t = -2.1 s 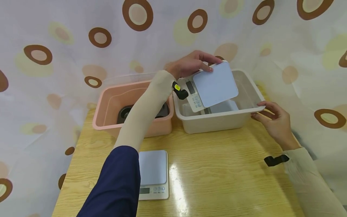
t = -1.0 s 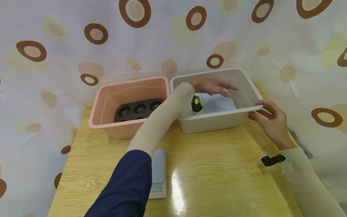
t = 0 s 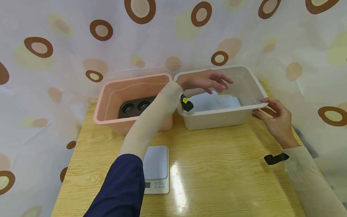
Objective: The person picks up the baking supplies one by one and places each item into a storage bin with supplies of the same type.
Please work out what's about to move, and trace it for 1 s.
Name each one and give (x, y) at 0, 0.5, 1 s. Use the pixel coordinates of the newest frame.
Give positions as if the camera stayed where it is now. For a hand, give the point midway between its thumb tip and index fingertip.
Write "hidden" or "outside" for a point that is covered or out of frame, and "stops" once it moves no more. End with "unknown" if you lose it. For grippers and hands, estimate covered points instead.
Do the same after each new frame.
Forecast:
left hand: (230, 88) (221, 90) (214, 96)

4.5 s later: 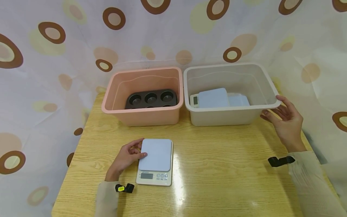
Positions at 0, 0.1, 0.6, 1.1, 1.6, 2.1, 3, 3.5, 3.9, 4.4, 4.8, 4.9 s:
white digital kitchen scale: (155, 162) (155, 162) (156, 163) (155, 166) (152, 164) (152, 160) (164, 152) (176, 148) (184, 139) (194, 119) (204, 97) (206, 93)
left hand: (150, 144) (150, 144) (150, 144) (149, 145) (150, 142) (149, 136) (162, 126) (173, 120) (182, 110) (194, 91) (203, 68) (205, 64)

